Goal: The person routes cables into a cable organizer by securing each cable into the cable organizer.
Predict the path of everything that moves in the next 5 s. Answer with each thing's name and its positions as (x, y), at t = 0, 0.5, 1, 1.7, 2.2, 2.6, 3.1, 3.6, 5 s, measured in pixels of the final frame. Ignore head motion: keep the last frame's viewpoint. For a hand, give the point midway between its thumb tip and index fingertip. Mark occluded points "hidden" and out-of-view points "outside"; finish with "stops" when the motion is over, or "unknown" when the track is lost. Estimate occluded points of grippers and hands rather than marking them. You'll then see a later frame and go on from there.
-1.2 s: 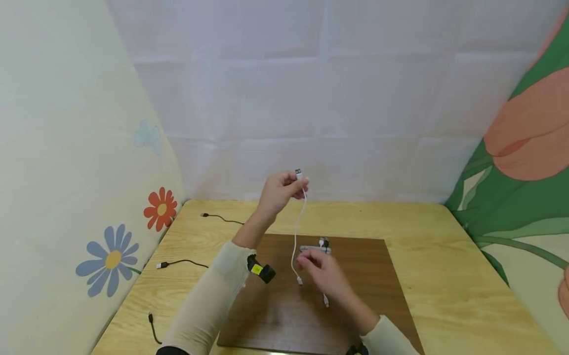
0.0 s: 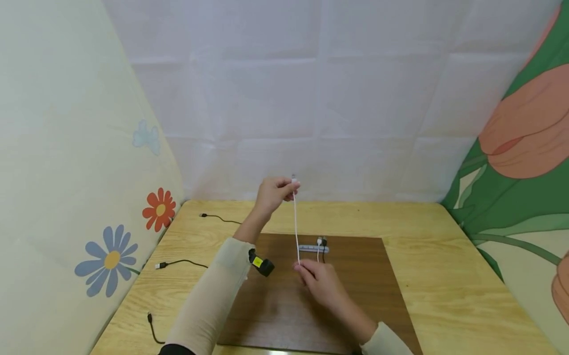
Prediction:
long white USB cable: (296, 232) (289, 245) (302, 256) (307, 268) (309, 274) (312, 276) (313, 278) (315, 280) (311, 290)
left hand: (301, 187) (303, 209) (308, 221) (313, 234) (316, 240) stops
right hand: (296, 273) (303, 285) (310, 299) (313, 311) (316, 316) (322, 317) (325, 317) (329, 317) (343, 306)

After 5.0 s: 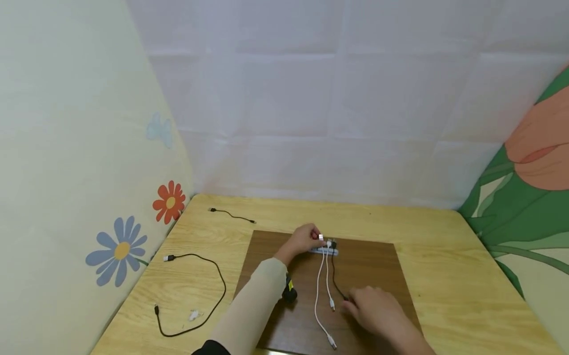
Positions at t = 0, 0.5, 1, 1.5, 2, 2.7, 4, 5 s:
left hand: (326, 243) (327, 242) (322, 237) (310, 232) (293, 227) (271, 221) (247, 225) (241, 220)
right hand: (351, 313) (376, 296) (376, 296) (373, 297) stops

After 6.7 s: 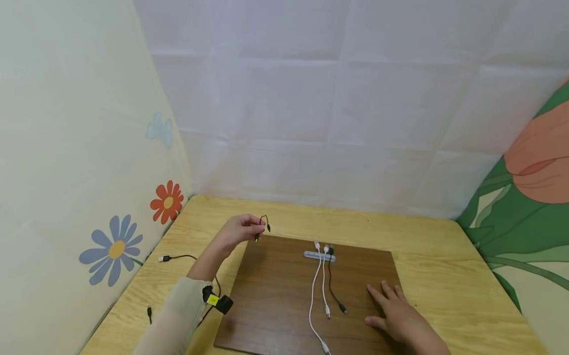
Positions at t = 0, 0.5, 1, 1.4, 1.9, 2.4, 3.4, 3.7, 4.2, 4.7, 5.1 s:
short black USB cable: (262, 217) (270, 223) (278, 229) (282, 233) (286, 235) (292, 239) (309, 272) (308, 278) (305, 272) stops
left hand: (265, 228) (275, 235) (282, 242) (285, 246) (289, 249) (296, 253) (306, 295) (303, 305) (301, 303) (303, 304) (307, 305)

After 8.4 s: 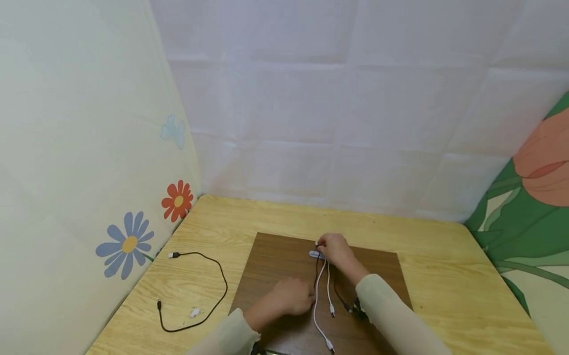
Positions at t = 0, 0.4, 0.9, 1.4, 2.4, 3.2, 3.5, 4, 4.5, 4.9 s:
left hand: (313, 303) (309, 302) (294, 288) (262, 267) (220, 265) (218, 269) (219, 269) (223, 268) (226, 265) (227, 259)
right hand: (321, 249) (332, 246) (352, 266) (360, 285) unknown

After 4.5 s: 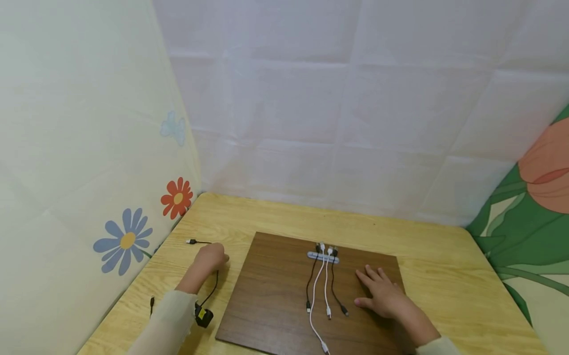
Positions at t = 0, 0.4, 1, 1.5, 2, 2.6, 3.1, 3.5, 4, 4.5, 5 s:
long black USB cable: (217, 280) (218, 280) (213, 283) (217, 285) (228, 285) (242, 294) (252, 308) (254, 315) (254, 315) (260, 326) (262, 327)
left hand: (223, 263) (224, 258) (229, 250) (244, 247) (257, 251) (280, 265) (294, 293) (298, 300) (300, 301) (297, 305) (298, 305)

